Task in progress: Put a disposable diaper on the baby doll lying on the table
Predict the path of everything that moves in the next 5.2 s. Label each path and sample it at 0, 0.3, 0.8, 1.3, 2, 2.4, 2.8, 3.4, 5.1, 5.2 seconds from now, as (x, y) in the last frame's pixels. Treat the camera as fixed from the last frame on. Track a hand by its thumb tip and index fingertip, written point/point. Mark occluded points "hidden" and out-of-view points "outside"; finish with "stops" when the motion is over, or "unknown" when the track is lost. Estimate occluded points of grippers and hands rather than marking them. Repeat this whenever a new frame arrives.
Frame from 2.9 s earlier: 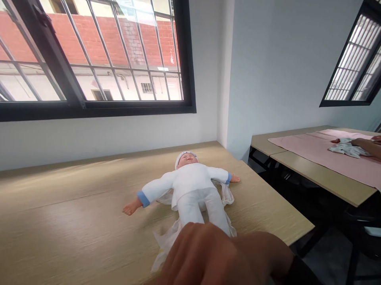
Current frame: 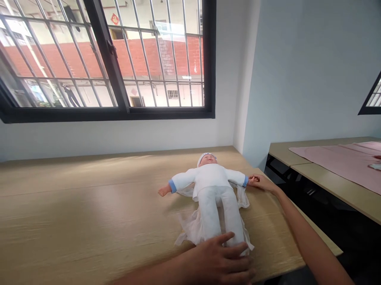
baby doll in white outfit: (214, 188) (213, 188) (212, 189) (213, 187) (216, 188) (216, 186) (217, 184) (214, 179) stops
white disposable diaper: (198, 223) (198, 223) (198, 223) (198, 223) (198, 223) (198, 223) (203, 217) (204, 207) (217, 211) (217, 211)
left hand: (240, 284)/(250, 275) (239, 269)/(245, 265) unknown
right hand: (247, 182)/(246, 182) (244, 173)/(240, 169) (218, 158)/(219, 171) (223, 148)/(222, 162) (226, 159)/(226, 169) (235, 177)/(234, 168) (236, 181)/(234, 184) (233, 184)/(232, 188) (235, 227)/(231, 231) (237, 226)/(229, 229)

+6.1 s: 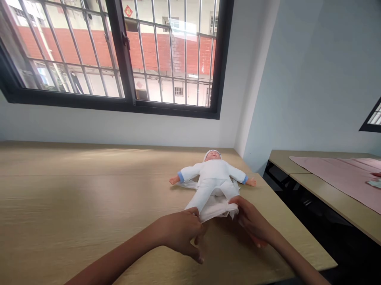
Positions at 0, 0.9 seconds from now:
left hand: (200, 268)/(199, 250) (208, 244)/(203, 242)
right hand: (239, 212)/(229, 209) (241, 198)/(238, 199)

